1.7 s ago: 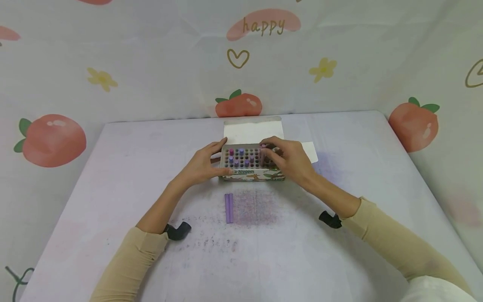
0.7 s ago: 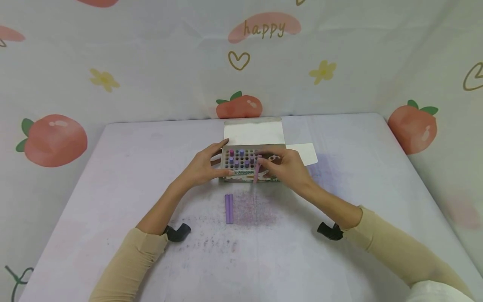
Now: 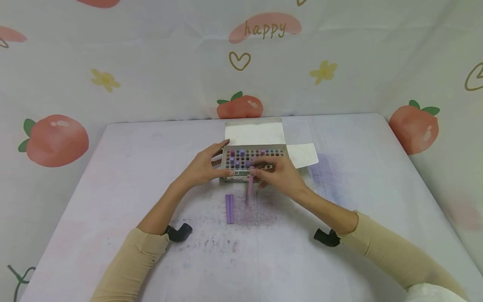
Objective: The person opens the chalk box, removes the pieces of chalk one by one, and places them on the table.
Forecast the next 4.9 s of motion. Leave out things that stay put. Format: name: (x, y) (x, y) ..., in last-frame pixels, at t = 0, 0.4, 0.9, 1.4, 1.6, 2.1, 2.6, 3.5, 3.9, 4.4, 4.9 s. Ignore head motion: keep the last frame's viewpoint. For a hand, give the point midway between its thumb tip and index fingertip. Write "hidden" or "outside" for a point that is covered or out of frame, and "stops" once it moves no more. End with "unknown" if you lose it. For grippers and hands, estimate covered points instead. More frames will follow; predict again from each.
pink chalk stick: (251, 186) (245, 195) (243, 205) (239, 208) stops
right hand: (248, 170) (241, 181) (238, 192) (237, 196) (237, 197) (237, 197) (238, 191) (250, 167) (256, 155) (261, 148) (259, 153)

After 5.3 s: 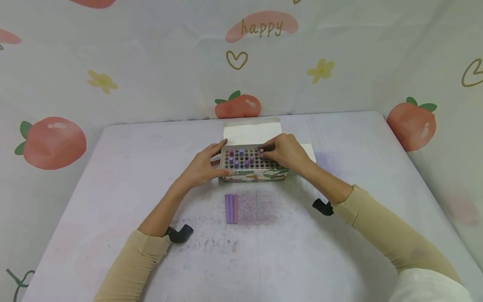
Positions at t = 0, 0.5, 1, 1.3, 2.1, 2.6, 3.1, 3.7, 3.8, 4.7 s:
pink chalk stick: (261, 152) (262, 151) (262, 149) (263, 148) (263, 147) (258, 164) (252, 181) (246, 200) (245, 203) (241, 209)
right hand: (257, 153) (258, 151) (258, 146) (259, 143) (259, 140) (254, 155) (248, 171) (242, 187) (241, 189) (238, 197)

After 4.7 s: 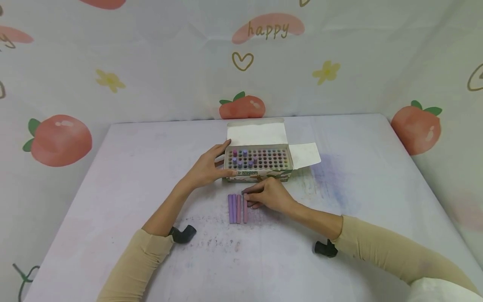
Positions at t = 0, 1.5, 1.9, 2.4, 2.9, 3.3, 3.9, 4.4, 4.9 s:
right hand: (241, 197) (246, 178) (251, 164) (255, 157) (252, 160) (251, 162) (252, 162) (253, 157) (257, 148)

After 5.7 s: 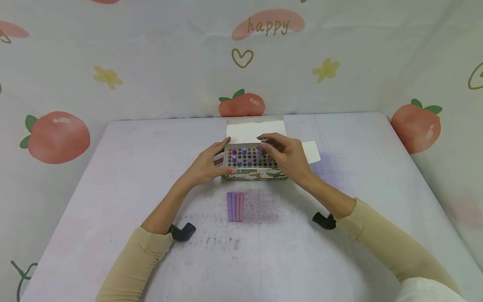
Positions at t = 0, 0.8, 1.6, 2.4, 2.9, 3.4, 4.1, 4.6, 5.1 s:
light purple chalk stick: (260, 151) (260, 171) (255, 193) (250, 204) stops
right hand: (259, 143) (256, 161) (251, 181) (247, 191) (246, 194) (247, 192) (250, 178) (253, 162) (253, 158)

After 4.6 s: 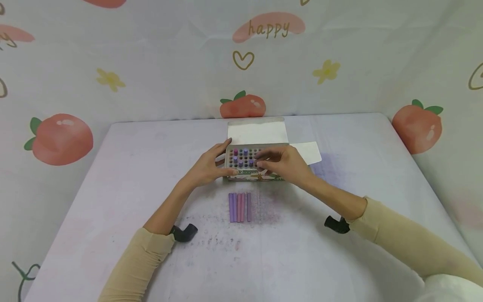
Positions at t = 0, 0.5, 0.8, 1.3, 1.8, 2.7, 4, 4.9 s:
dark purple chalk stick: (251, 163) (251, 163) (251, 163) (251, 163) (251, 162) (252, 159) (257, 153) (257, 179)
right hand: (254, 163) (254, 160) (252, 163) (249, 165) (248, 165) (248, 162) (254, 148) (254, 172)

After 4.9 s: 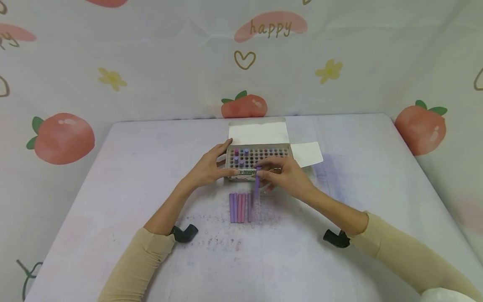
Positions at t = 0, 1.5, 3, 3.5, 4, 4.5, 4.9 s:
dark purple chalk stick: (257, 180) (256, 209) stops
right hand: (255, 172) (253, 197) (254, 174) (255, 156) (250, 148) (246, 150) (245, 151)

